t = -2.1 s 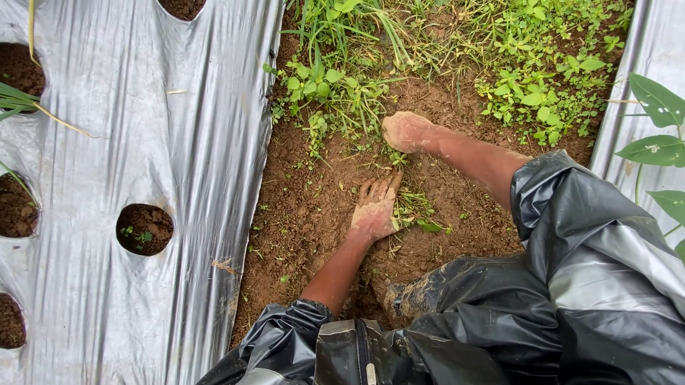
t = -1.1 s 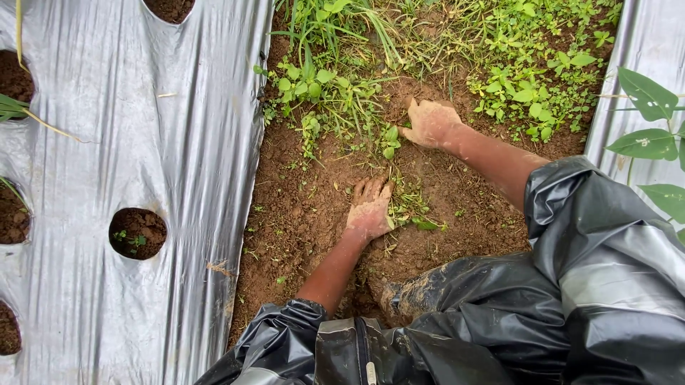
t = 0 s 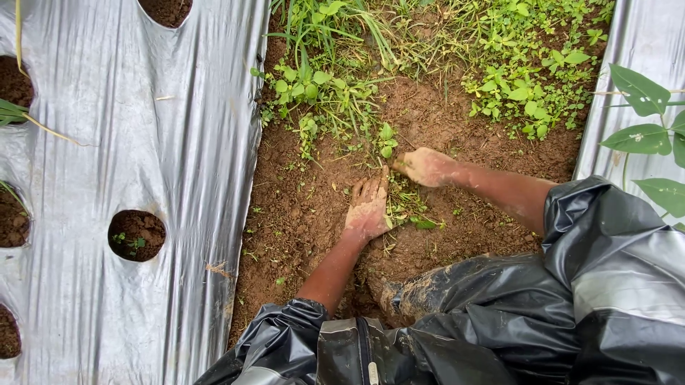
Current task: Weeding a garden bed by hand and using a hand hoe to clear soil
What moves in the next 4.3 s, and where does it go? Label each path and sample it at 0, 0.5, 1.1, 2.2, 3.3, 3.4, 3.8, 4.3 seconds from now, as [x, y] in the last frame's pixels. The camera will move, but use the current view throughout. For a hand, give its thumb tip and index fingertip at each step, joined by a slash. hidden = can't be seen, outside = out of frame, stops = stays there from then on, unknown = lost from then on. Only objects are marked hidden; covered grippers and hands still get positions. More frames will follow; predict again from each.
small broadleaf weed sprig: [386, 140] [386, 140] [386, 140] [386, 149] [411, 184] [411, 184] hidden hidden
right hand: [396, 164]/[402, 174] [409, 121]/[415, 107] [418, 116]/[413, 112] [389, 155]/[395, 152] [385, 152]/[393, 157] [389, 155]/[394, 158] [393, 188]/[408, 186] [383, 142]/[382, 136]

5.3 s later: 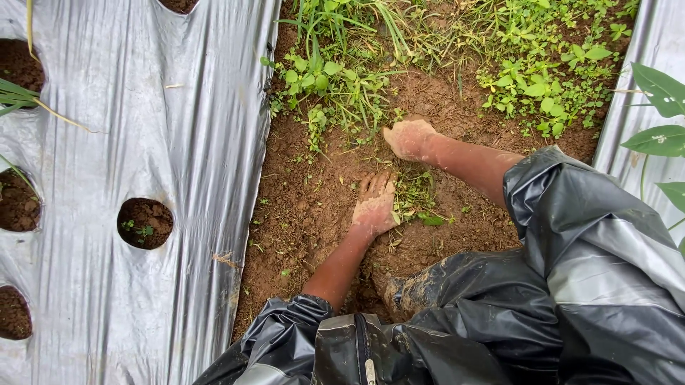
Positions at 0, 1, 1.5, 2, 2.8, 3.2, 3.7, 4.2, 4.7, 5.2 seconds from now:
right hand: [387, 144]/[392, 138] [377, 156]/[383, 155] [413, 190]/[418, 192] [372, 146]/[393, 142] [396, 140]/[397, 148] [422, 117]/[424, 121] [400, 186]/[401, 189] [378, 124]/[404, 115] [404, 108]/[411, 111] [418, 96]/[425, 107]

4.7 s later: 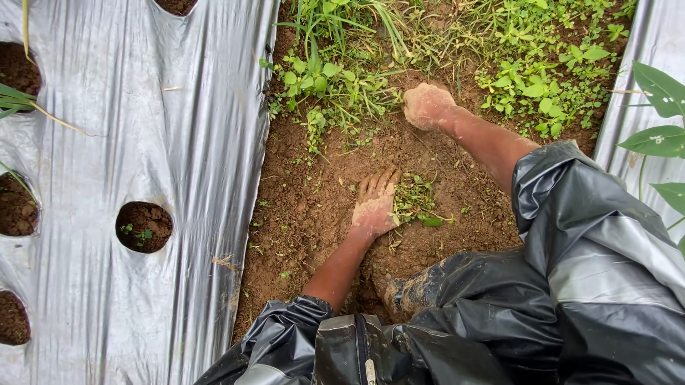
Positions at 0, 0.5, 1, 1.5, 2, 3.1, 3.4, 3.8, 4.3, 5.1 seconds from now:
left hand: [406, 212]/[398, 174] [407, 220]/[398, 172] [416, 217]/[399, 166] [415, 219]/[400, 169] [412, 222]/[401, 171] [400, 228]/[400, 176] [400, 226]/[398, 177] [400, 228]/[400, 176] [401, 228]/[398, 176] [416, 225]/[401, 172]
right hand: [403, 107]/[410, 110] [418, 95]/[424, 106] [458, 101]/[452, 111] [398, 140]/[419, 143] [363, 90]/[373, 60] [382, 107]/[381, 108] [379, 96]/[381, 96] [384, 98]/[389, 100] [375, 111]/[382, 114] [413, 194]/[409, 187]

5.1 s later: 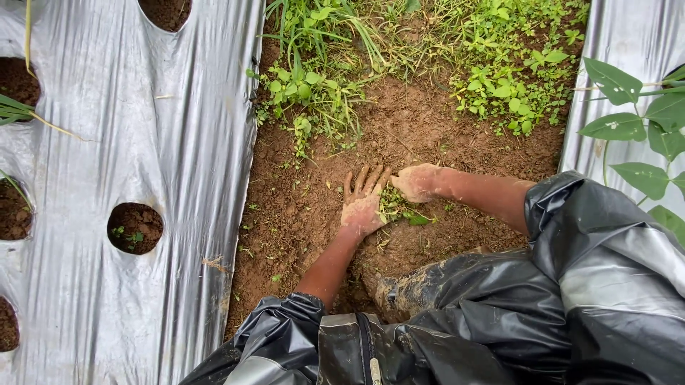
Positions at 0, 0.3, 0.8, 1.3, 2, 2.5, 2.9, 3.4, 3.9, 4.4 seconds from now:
left hand: [404, 220]/[388, 170] [388, 222]/[384, 178] [389, 220]/[384, 175] [392, 219]/[386, 173] [394, 222]/[383, 174] [393, 221]/[381, 170] [393, 203]/[371, 165] [395, 221]/[379, 173] [399, 216]/[379, 171] [402, 219]/[378, 171]
right hand: [401, 193]/[398, 187] [390, 133]/[395, 127] [366, 104]/[366, 96] [382, 110]/[381, 111] [403, 175]/[399, 182] [374, 102]/[383, 94] [364, 152]/[367, 158] [370, 149]/[378, 149] [353, 132]/[347, 131] [362, 148]/[361, 155]

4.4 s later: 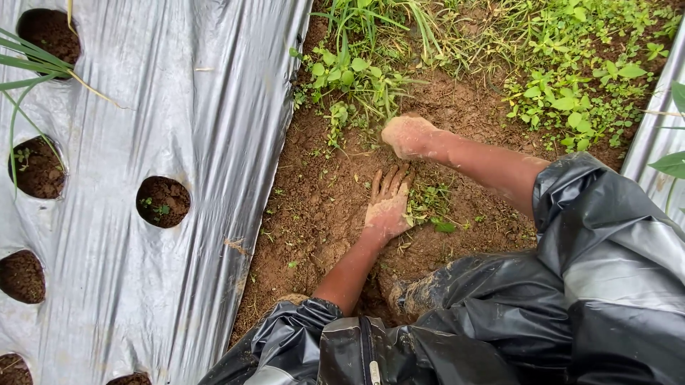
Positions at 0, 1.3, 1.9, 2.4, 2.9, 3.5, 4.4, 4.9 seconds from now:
left hand: [430, 227]/[412, 172] [421, 226]/[413, 174] [429, 215]/[415, 167] [421, 211]/[413, 175] [408, 210]/[411, 176] [418, 210]/[413, 173] [417, 208]/[410, 176] [419, 236]/[414, 178]
right hand: [399, 146]/[397, 153] [375, 130]/[384, 136] [420, 191]/[425, 193] [357, 140]/[374, 123] [365, 139]/[374, 143] [418, 174]/[428, 179] [380, 134]/[392, 142] [417, 160]/[424, 157]

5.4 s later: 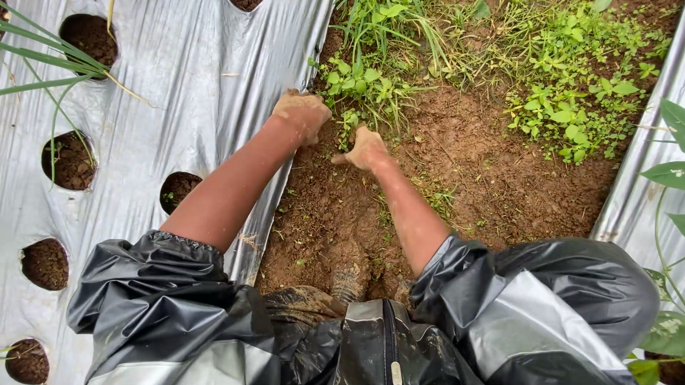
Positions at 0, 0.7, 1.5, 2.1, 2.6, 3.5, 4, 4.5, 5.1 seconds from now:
left hand: [318, 140]/[320, 124] [325, 155]/[330, 133] [323, 154]/[324, 149] [326, 160]/[322, 152] [325, 161]/[321, 155] [327, 164]/[325, 155] stops
right hand: [341, 158]/[351, 146] [354, 142]/[356, 143] [339, 134]/[350, 131] [333, 134]/[349, 145] [345, 136]/[345, 145] [348, 136]/[347, 145] [359, 121]/[381, 117] [355, 131]/[360, 129] [371, 119]/[369, 116]

